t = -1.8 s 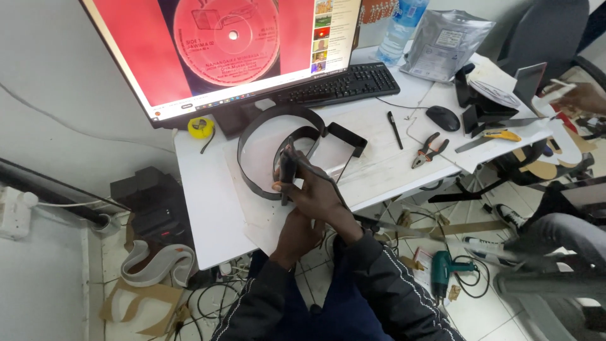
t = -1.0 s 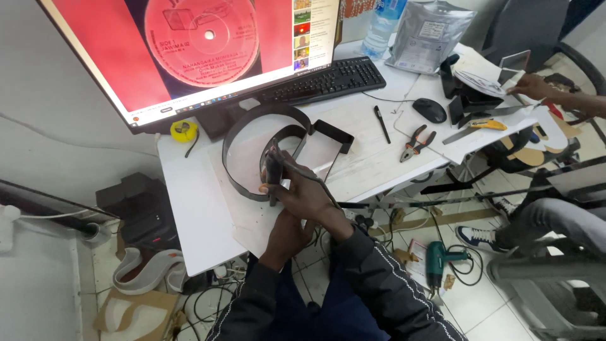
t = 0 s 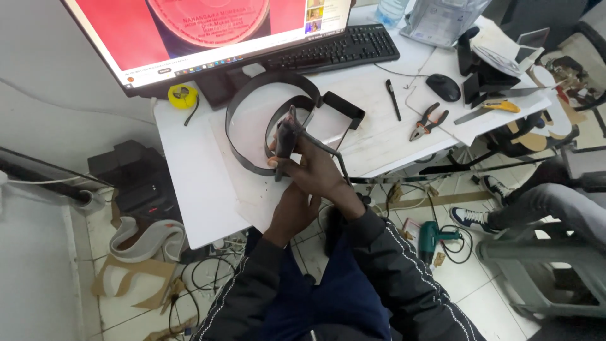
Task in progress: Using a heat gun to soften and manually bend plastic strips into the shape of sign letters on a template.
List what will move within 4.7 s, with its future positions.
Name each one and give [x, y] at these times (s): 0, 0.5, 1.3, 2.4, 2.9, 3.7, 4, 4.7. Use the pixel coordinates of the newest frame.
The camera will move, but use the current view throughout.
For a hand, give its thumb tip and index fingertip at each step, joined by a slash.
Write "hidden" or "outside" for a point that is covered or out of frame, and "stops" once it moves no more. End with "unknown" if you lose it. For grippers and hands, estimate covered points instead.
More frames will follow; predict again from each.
left hand: [321, 187]/[322, 176] [318, 186]/[322, 176] [319, 187]/[322, 174] [318, 193]/[319, 185] [319, 190]/[319, 179] [313, 193]/[316, 196] stops
right hand: [271, 161]/[272, 139] [269, 164]/[273, 138] [266, 161]/[270, 134] [266, 161]/[277, 117] [271, 160]/[276, 133] [268, 156]/[272, 135] [265, 156]/[270, 137] [263, 156]/[267, 142]

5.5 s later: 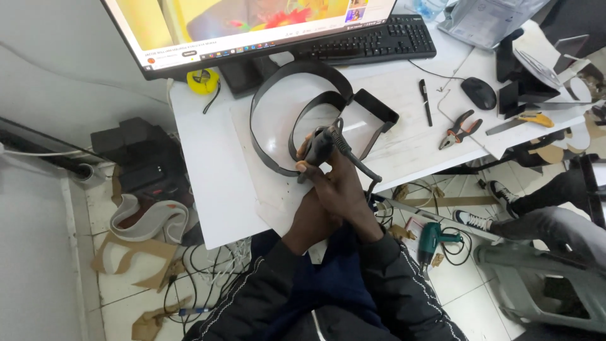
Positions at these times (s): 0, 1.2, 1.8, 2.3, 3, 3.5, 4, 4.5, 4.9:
black corded flat iron: [320, 147] [315, 146] [317, 145] [312, 144] [310, 146] stops
long curved black plastic strip: [263, 156] [262, 158] [255, 141] stops
left hand: [340, 200]/[344, 198] [345, 203]/[350, 198] [329, 161]/[319, 115] [324, 163]/[320, 121] [320, 171]/[320, 128] [324, 169]/[323, 132] [328, 168]/[322, 134] [329, 173]/[315, 134] [322, 170]/[310, 132]
right hand: [298, 164]/[304, 140] [294, 164]/[300, 142] [298, 158]/[300, 139] [302, 168]/[304, 138] [311, 172]/[326, 118] [309, 172]/[320, 123] [309, 174]/[318, 128] [308, 174]/[317, 126] [307, 165]/[305, 140]

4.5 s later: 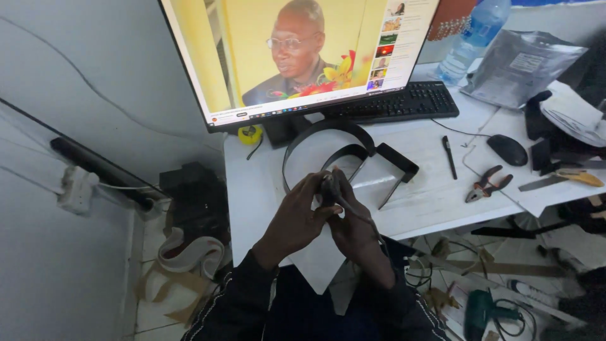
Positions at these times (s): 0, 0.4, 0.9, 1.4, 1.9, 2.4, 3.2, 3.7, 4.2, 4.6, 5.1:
black corded flat iron: [329, 189] [328, 189] [327, 189] [327, 189] [326, 190] [325, 192] [325, 191] [326, 193] [324, 196] [323, 198] [319, 200]
left hand: [343, 210]/[333, 177] [337, 207]/[328, 175] [335, 207]/[329, 174] [332, 205]/[329, 175] [339, 208]/[330, 175] [337, 210]/[329, 176] [336, 209]/[326, 175] [336, 210]/[325, 175] [330, 210]/[328, 177] [333, 211]/[332, 180] [337, 213]/[328, 184]
right hand: [328, 213]/[337, 171] [328, 205]/[327, 183] [323, 204]/[328, 179] [327, 211]/[329, 173] [324, 213]/[330, 175] [325, 213]/[333, 175] [322, 214]/[327, 175] [322, 210]/[326, 173] [323, 212]/[330, 180] [324, 223]/[332, 181] [317, 230]/[332, 185]

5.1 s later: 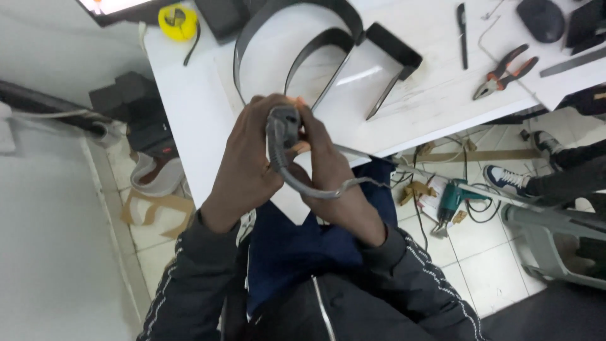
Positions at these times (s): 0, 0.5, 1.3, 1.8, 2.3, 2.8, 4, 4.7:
black corded flat iron: [283, 128] [280, 124] [279, 127] [278, 129] [283, 114] [287, 107] [311, 103] [331, 117]
long curved black plastic strip: [239, 93] [239, 93] [239, 93] [239, 93] [239, 93] [239, 93] [239, 93] [248, 116]
right hand: [286, 164]/[301, 102] [284, 167]/[303, 103] outside outside [350, 201]/[327, 159] [303, 171]/[312, 147] [289, 132]/[293, 104] [292, 139]/[298, 104]

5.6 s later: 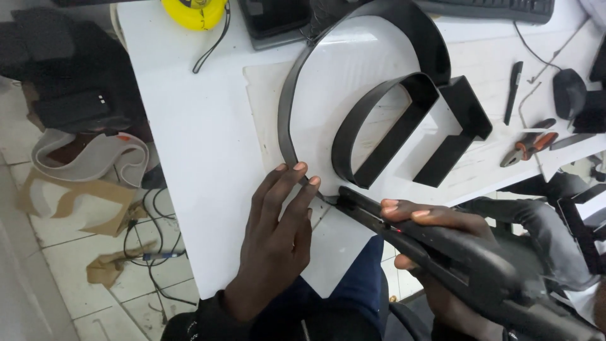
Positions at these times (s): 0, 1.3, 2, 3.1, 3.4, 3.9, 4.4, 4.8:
black corded flat iron: [450, 256] [447, 250] [444, 250] [444, 246] [444, 241] [442, 247] [439, 256] [442, 255]
left hand: [302, 206]/[315, 181] [403, 236]/[397, 248] [391, 239]/[386, 250] [388, 232]/[385, 242] stops
right hand: [395, 262]/[420, 222] [389, 273]/[410, 231] [385, 277]/[412, 232] [393, 267]/[416, 227] [392, 265]/[416, 225] [393, 271]/[428, 224] [388, 276]/[431, 232] [393, 273]/[436, 229]

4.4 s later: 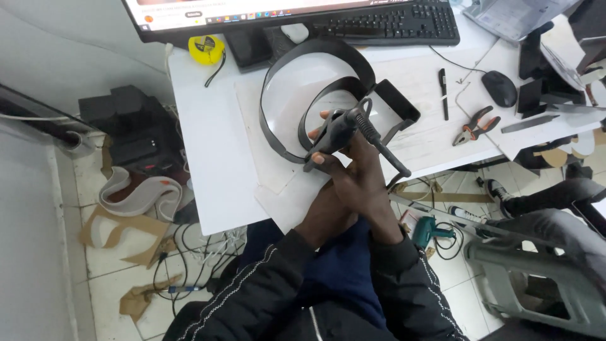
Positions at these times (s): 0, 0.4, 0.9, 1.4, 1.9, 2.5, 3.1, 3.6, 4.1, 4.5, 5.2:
right hand: [311, 155]/[324, 113] [313, 153]/[328, 113] [314, 154]/[322, 129] [317, 151]/[322, 127] [317, 154]/[325, 123] stops

